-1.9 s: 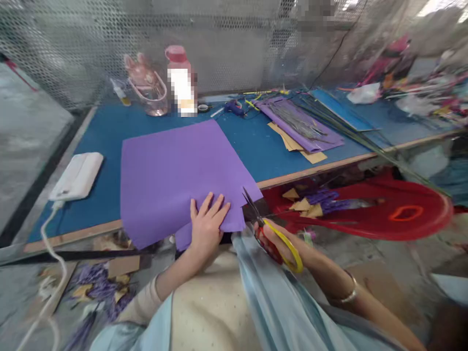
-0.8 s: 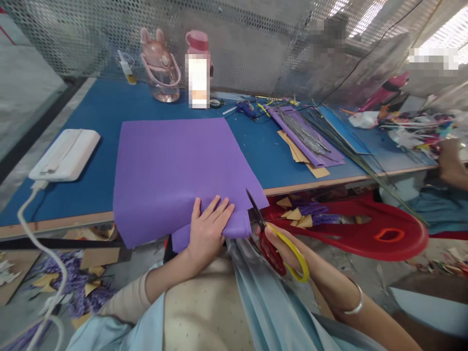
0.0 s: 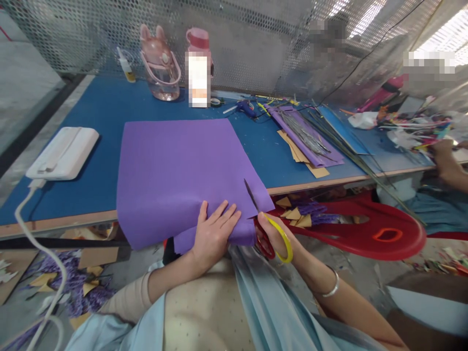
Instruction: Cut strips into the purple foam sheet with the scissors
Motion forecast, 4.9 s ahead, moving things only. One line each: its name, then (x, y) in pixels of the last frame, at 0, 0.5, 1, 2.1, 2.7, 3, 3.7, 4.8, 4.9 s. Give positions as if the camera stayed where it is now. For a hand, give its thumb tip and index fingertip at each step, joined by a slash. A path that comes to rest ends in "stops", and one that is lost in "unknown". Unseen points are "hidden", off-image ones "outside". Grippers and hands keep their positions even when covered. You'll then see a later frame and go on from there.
yellow and red handled scissors: (266, 225) (267, 230) (282, 253) (260, 217) (263, 215) (261, 213) (256, 208) stops
bunch of purple foam strips: (234, 234) (235, 234) (228, 220) (232, 229) (235, 231) (240, 236) stops
left hand: (227, 226)/(241, 214) (225, 228)/(241, 214) (215, 223)/(233, 203) (214, 228)/(233, 208) (216, 231)/(237, 211) (224, 233)/(242, 215) (222, 232)/(239, 214) stops
right hand: (258, 212)/(261, 233) (257, 217)/(259, 231) (278, 266)/(276, 245) (255, 217)/(253, 218) (257, 212)/(256, 216) unknown

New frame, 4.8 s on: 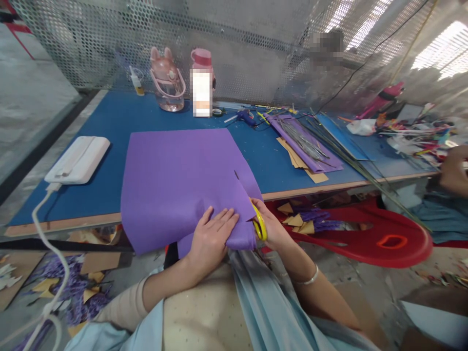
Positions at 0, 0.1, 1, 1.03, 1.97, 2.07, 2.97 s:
yellow and red handled scissors: (254, 212) (255, 209) (250, 207) (250, 207) (251, 198) (251, 198) (250, 183)
bunch of purple foam strips: (238, 238) (238, 238) (236, 243) (236, 243) (241, 247) (241, 247) (246, 243)
right hand: (247, 208)/(247, 202) (248, 207)/(247, 202) (242, 208)/(239, 204) (241, 209)/(239, 204) (245, 192)/(235, 197) (245, 190)/(234, 196) (241, 179)/(235, 185)

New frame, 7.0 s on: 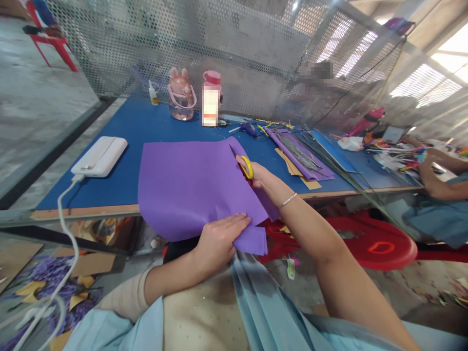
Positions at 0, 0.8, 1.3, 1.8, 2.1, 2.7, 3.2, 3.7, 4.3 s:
purple foam sheet: (194, 185) (195, 186) (192, 185) (192, 182) (194, 182) (202, 178) (183, 183) (180, 182) (180, 180)
yellow and red handled scissors: (243, 163) (239, 160) (233, 158) (230, 157) (229, 156) (234, 157) (228, 157) stops
bunch of purple foam strips: (249, 241) (252, 245) (249, 243) (247, 239) (245, 236) (193, 224) (196, 217) (198, 218) (200, 218)
left hand: (231, 236)/(252, 222) (234, 238)/(254, 225) (232, 237)/(251, 224) (228, 237)/(249, 223) (225, 238)/(247, 221) (202, 161)/(196, 161) (214, 169)/(205, 166) stops
right hand: (233, 157)/(241, 169) (227, 156)/(231, 165) (227, 158)/(231, 162) (229, 158)/(232, 157) (224, 158)/(231, 155) (229, 160)/(236, 157) (225, 158)/(232, 156) (224, 158)/(232, 156) (222, 155)/(230, 154)

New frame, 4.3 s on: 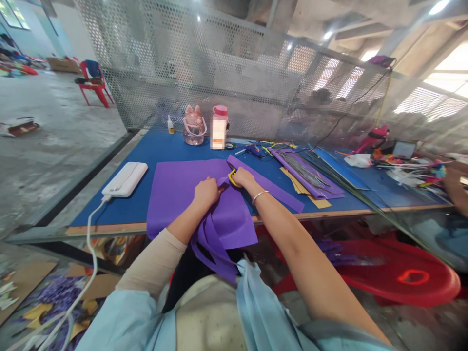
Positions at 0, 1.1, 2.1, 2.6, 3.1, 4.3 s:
purple foam sheet: (195, 200) (203, 203) (203, 203) (203, 203) (211, 189) (240, 164)
yellow and red handled scissors: (233, 175) (265, 173) (268, 177) stops
bunch of purple foam strips: (209, 238) (209, 235) (207, 231) (187, 251) (153, 286) hidden
single purple foam strip: (268, 185) (268, 185) (245, 197) hidden hidden hidden
left hand: (223, 189)/(215, 186) (211, 171)/(211, 175) (216, 163)/(221, 173) unknown
right hand: (230, 175)/(237, 174) (264, 173)/(265, 170) (213, 186)/(212, 185) (270, 226)/(268, 222) (243, 190)/(242, 188) (245, 201)/(244, 201)

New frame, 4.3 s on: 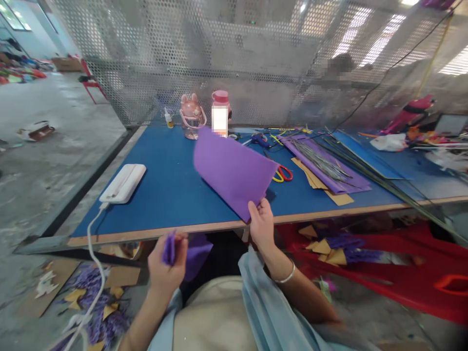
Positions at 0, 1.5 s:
purple foam sheet: (235, 171) (242, 150)
right hand: (250, 203)/(248, 202) (267, 174)/(264, 172)

